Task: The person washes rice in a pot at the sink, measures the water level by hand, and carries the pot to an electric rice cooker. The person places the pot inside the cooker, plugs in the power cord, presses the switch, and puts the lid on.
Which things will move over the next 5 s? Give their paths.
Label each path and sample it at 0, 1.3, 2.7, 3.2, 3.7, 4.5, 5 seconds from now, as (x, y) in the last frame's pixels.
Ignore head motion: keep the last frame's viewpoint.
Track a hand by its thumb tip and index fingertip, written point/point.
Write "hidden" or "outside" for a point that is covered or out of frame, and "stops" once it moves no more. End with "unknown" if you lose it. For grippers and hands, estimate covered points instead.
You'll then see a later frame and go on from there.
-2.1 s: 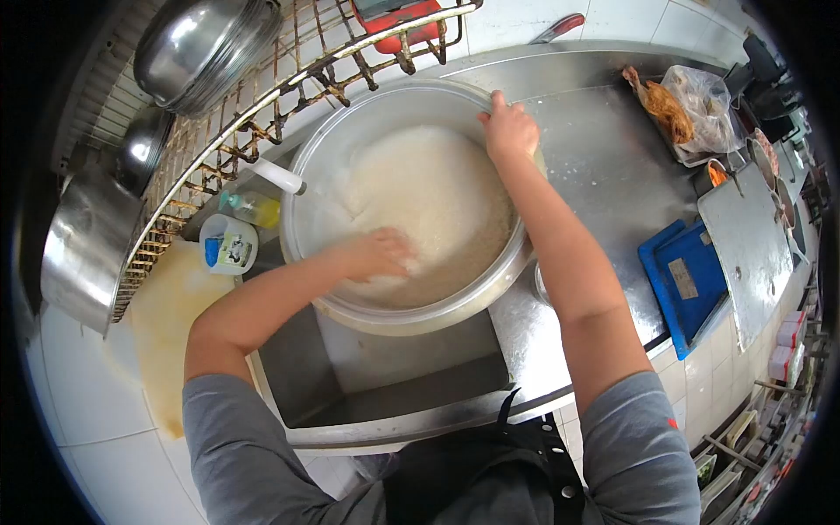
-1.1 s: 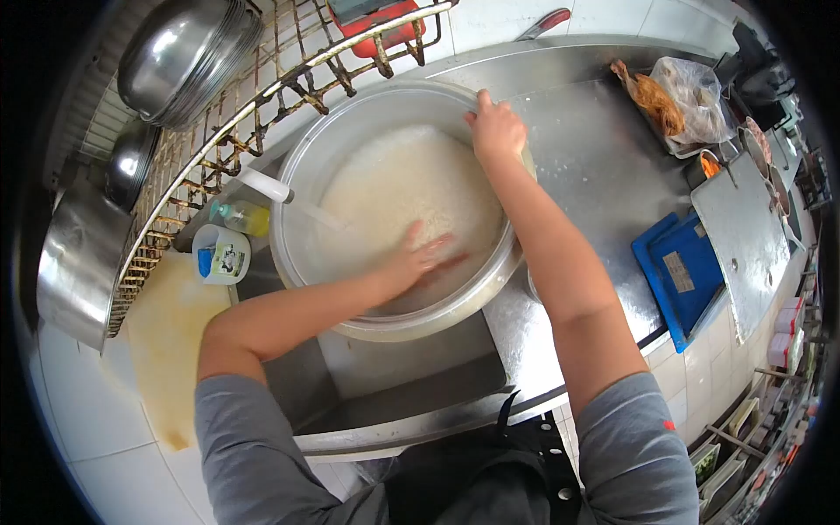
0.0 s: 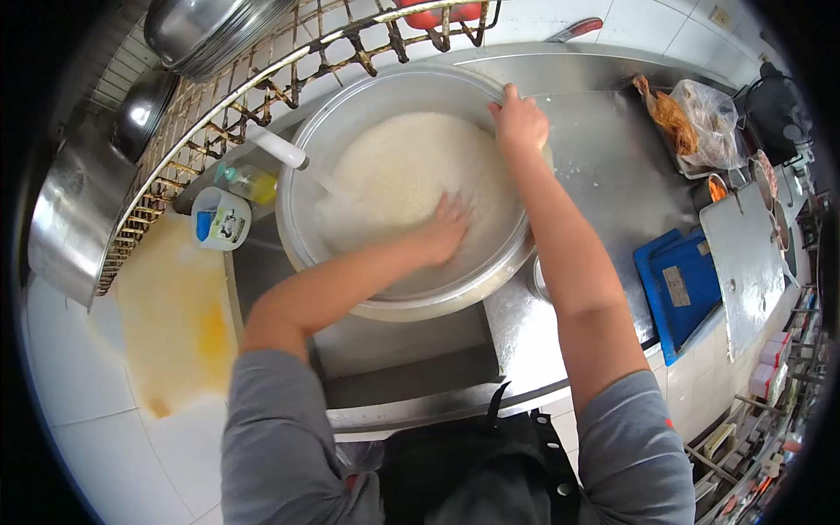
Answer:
stainless steel cup: (539, 277) (539, 277) (539, 277) (539, 277) (539, 277) (539, 277) (567, 280)
left hand: (451, 246)/(461, 223) (404, 267)/(418, 257) (379, 179)/(381, 158) (451, 254)/(473, 230) (338, 143)/(353, 131) (309, 235)/(282, 222) (306, 235)/(285, 220)
right hand: (492, 105)/(512, 94) (491, 107)/(511, 96) (494, 104)/(514, 96) (492, 104)/(511, 93) (492, 106)/(511, 96) (495, 106)/(516, 94) (570, 284)/(580, 306)

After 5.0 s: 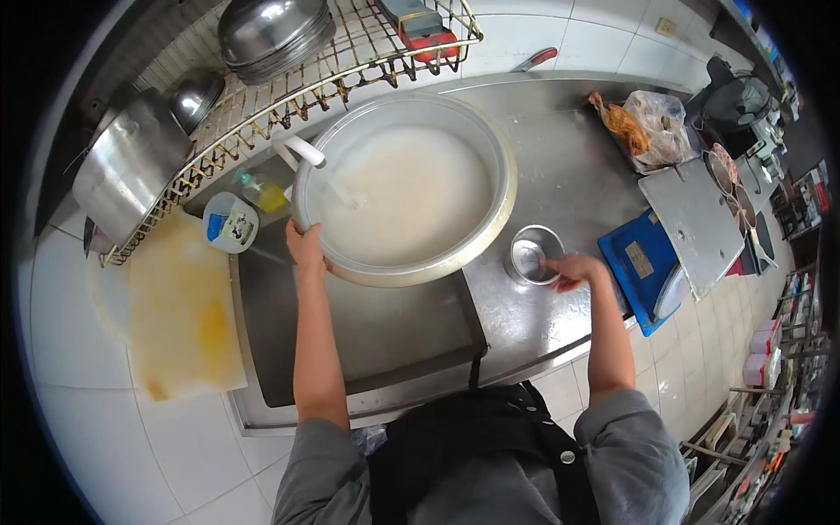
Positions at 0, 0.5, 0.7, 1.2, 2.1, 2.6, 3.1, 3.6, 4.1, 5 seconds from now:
large metal rice pot: (404, 189) (402, 189) (406, 196) (461, 253) (552, 324) (547, 320) (543, 316) stops
stainless steel cup: (535, 255) (543, 157) (532, 158) (610, 188) (722, 284) (716, 258) (712, 246) (709, 248) (704, 267) (341, 203)
left hand: (317, 223)/(299, 214) (313, 218)/(295, 219) (318, 231)/(307, 230) (365, 287)/(360, 284) (442, 346)/(441, 342) (445, 354)/(438, 357) (444, 347)/(434, 343) (458, 256)/(434, 240) (689, 253)/(697, 150) (334, 216)/(329, 215)
right hand: (540, 261)/(552, 282) (528, 172)/(511, 171) (532, 174)/(532, 172) (610, 210)/(606, 199) (715, 300)/(713, 287) (717, 276)/(719, 265) (716, 268)/(717, 257) (715, 270)/(716, 253) (708, 268)/(714, 250) (678, 254)/(687, 227)

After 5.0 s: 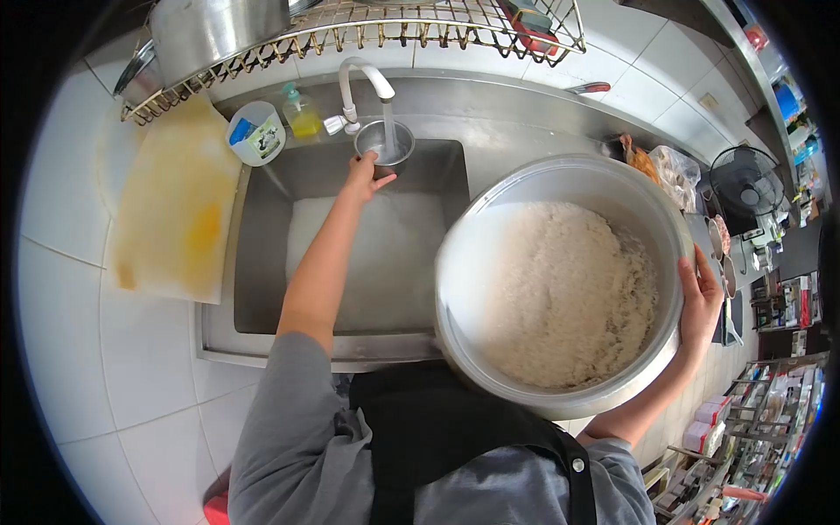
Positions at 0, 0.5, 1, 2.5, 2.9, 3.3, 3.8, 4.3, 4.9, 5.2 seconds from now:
large metal rice pot: (564, 285) (558, 276) (554, 274) (552, 276) (553, 285) (552, 285) (550, 281) stops
stainless steel cup: (385, 146) (389, 145) (393, 153) (381, 169) (378, 180) (375, 176) (378, 177) stops
left hand: (376, 154)/(366, 153) (382, 151)/(381, 153) (384, 159)/(380, 158) (375, 177)/(365, 174) (372, 187)/(364, 183) (370, 184)/(361, 181) (372, 185)/(366, 181) (371, 187)/(363, 184) (372, 192)/(364, 188) unknown
right hand: (686, 258)/(692, 245) (679, 242)/(689, 231) (676, 239)/(687, 227) (673, 247)/(687, 233) (673, 267)/(689, 253) (673, 266)/(688, 250) (669, 254)/(686, 241) (666, 247)/(684, 234) (663, 241)/(682, 228) (664, 243)/(682, 227)

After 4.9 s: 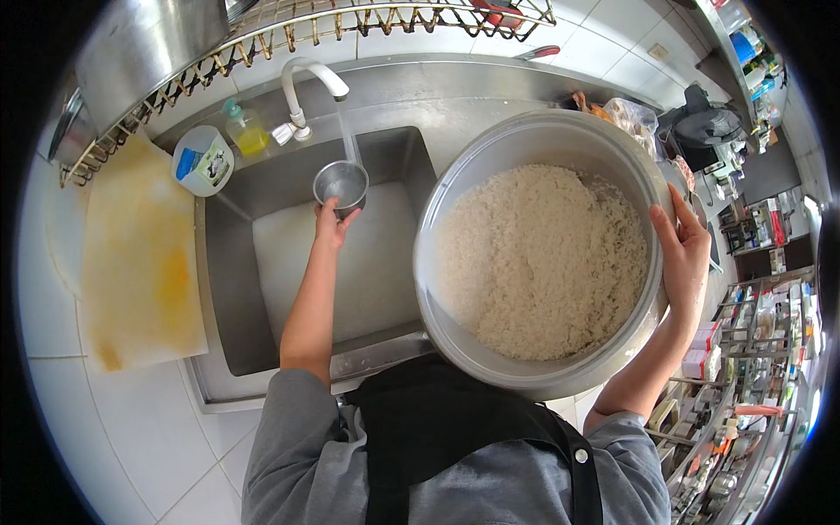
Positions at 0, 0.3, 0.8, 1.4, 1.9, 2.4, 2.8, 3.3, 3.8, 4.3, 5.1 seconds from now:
large metal rice pot: (543, 253) (544, 253) (553, 266) (536, 285) (518, 271) (545, 271) stops
stainless steel cup: (341, 186) (345, 181) (351, 171) (352, 145) (347, 144) (396, 143) (518, 196) (371, 153) (351, 136) stops
right hand: (656, 205)/(668, 189) (656, 207)/(668, 188) (674, 249)/(682, 236) (646, 322)/(646, 316) (621, 310)/(622, 308) (590, 261)/(591, 243) (500, 246)/(498, 246) (469, 237)/(473, 226) (528, 212)/(532, 215) (498, 331)/(494, 322) (517, 332)/(503, 323)

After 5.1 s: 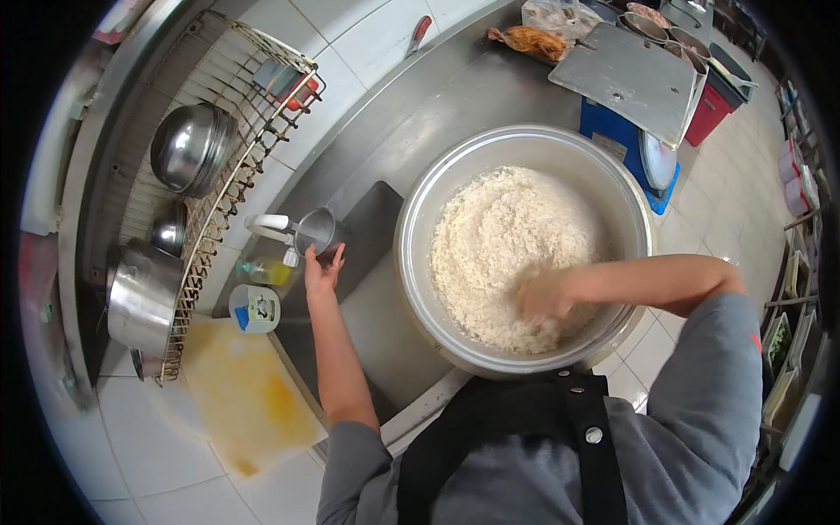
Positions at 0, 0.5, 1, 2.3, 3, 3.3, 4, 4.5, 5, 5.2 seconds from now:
stainless steel cup: (319, 234) (316, 235) (317, 234) (327, 252) (333, 258) (333, 258) (330, 247) (442, 219) (327, 256) (336, 255)
left hand: (311, 243)/(324, 247) (309, 244)/(319, 247) (311, 244)/(321, 248) (321, 261)/(335, 262) (329, 269)/(339, 269) (330, 269)/(340, 270) (324, 261)/(315, 258) (440, 252)/(409, 210) (327, 268)/(310, 266) (331, 262)/(342, 261)
right hand: (541, 318)/(527, 315) (515, 184)/(511, 186) (505, 339)/(499, 339) (502, 281)/(482, 267) (502, 278)/(479, 258) (501, 278)/(481, 260) (497, 265)/(483, 251) (495, 245)/(479, 230) (548, 221)/(533, 191) (486, 259)/(466, 221)

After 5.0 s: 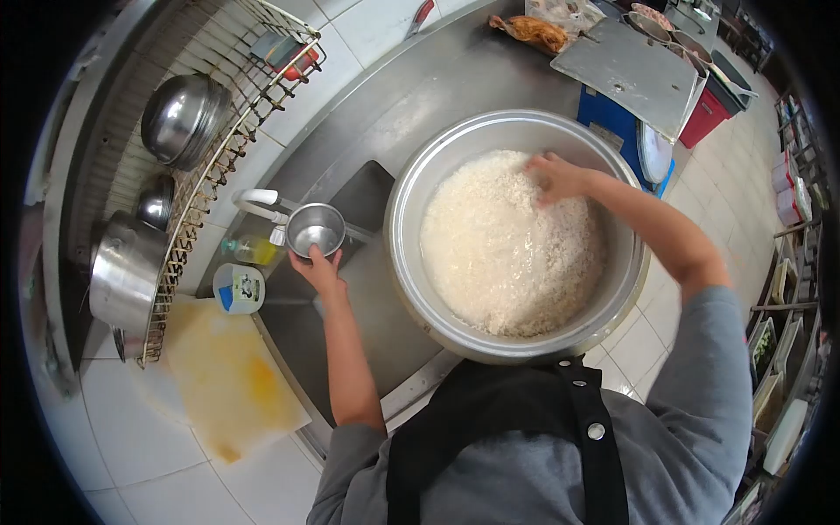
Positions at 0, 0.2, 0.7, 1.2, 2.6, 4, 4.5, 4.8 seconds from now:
stainless steel cup: (315, 232) (324, 233) (314, 224) (299, 227) (299, 224) (317, 234) stops
left hand: (315, 244)/(298, 243) (319, 240)/(329, 240) (305, 230)/(321, 233) (293, 235)/(307, 237) (293, 232)/(305, 238) (320, 249)/(326, 242) stops
right hand: (542, 206)/(528, 175) (478, 241)/(459, 202) (575, 252)/(552, 226) (554, 179)/(552, 177) (540, 268)/(531, 269) (513, 275)/(502, 259) stops

